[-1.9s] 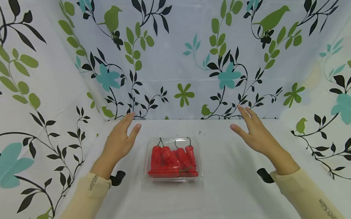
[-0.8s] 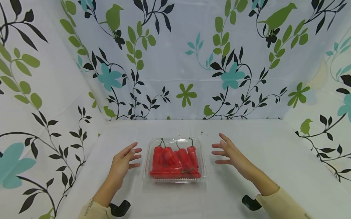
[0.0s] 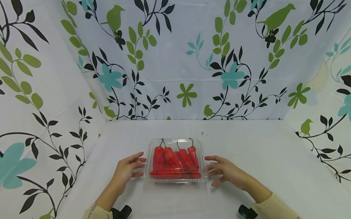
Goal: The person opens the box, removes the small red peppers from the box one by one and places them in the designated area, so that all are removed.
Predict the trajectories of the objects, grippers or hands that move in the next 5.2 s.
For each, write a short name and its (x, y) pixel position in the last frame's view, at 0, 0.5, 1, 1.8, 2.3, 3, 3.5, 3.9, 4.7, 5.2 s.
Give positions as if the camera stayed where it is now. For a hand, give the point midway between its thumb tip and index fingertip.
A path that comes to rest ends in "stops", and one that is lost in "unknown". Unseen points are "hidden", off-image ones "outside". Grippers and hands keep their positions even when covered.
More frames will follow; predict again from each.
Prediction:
left hand: (139, 157) (141, 161) (141, 161) (142, 161) (141, 164) stops
right hand: (204, 160) (202, 168) (202, 168) (200, 166) (199, 165) stops

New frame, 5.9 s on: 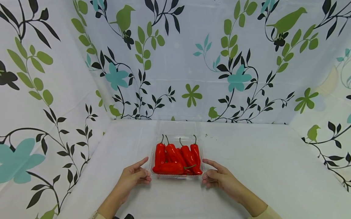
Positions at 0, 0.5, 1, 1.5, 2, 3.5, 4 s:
right hand: (202, 165) (202, 165) (205, 153) (197, 146) (193, 142) (182, 150) (180, 152)

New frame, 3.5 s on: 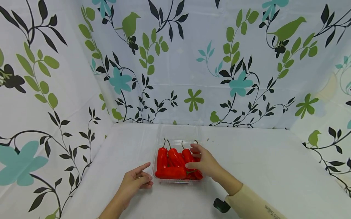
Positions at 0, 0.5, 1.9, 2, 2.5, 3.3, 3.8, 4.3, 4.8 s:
small red pepper: (189, 160) (187, 160) (189, 158) (190, 156) (194, 155) (200, 152) (210, 150) (222, 151) (235, 155)
right hand: (185, 154) (183, 155) (183, 152) (185, 151) (189, 148) (197, 142) (208, 139) (220, 140) (232, 144)

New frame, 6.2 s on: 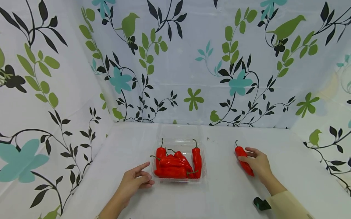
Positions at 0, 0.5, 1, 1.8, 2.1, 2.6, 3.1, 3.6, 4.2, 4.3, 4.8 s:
right hand: (240, 152) (240, 153) (242, 154) (244, 149) (236, 144) (212, 144) (193, 141) (189, 136) (176, 148) (174, 150) (170, 157)

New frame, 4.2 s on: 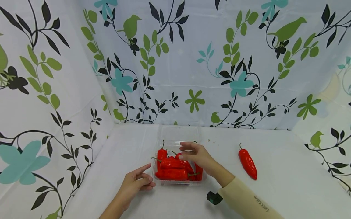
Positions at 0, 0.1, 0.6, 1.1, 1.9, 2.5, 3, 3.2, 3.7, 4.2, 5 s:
small red pepper: (173, 164) (173, 164) (173, 164) (173, 165) (173, 165) (174, 164) (176, 159) (178, 156) (186, 152) (198, 147) (225, 144)
right hand: (177, 150) (176, 151) (171, 159) (168, 163) (168, 163) (168, 162) (170, 154) (173, 151) (183, 143) (196, 139) (224, 134)

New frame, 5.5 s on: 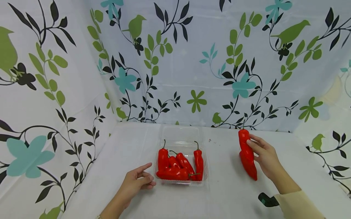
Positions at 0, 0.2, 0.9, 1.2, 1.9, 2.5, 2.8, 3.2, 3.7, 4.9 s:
small red pepper: (246, 146) (251, 149) (260, 160) (261, 162) (259, 165) stops
right hand: (245, 136) (249, 139) (258, 151) (259, 154) (256, 157) (257, 157) (259, 157) (261, 155) (260, 146) (219, 142)

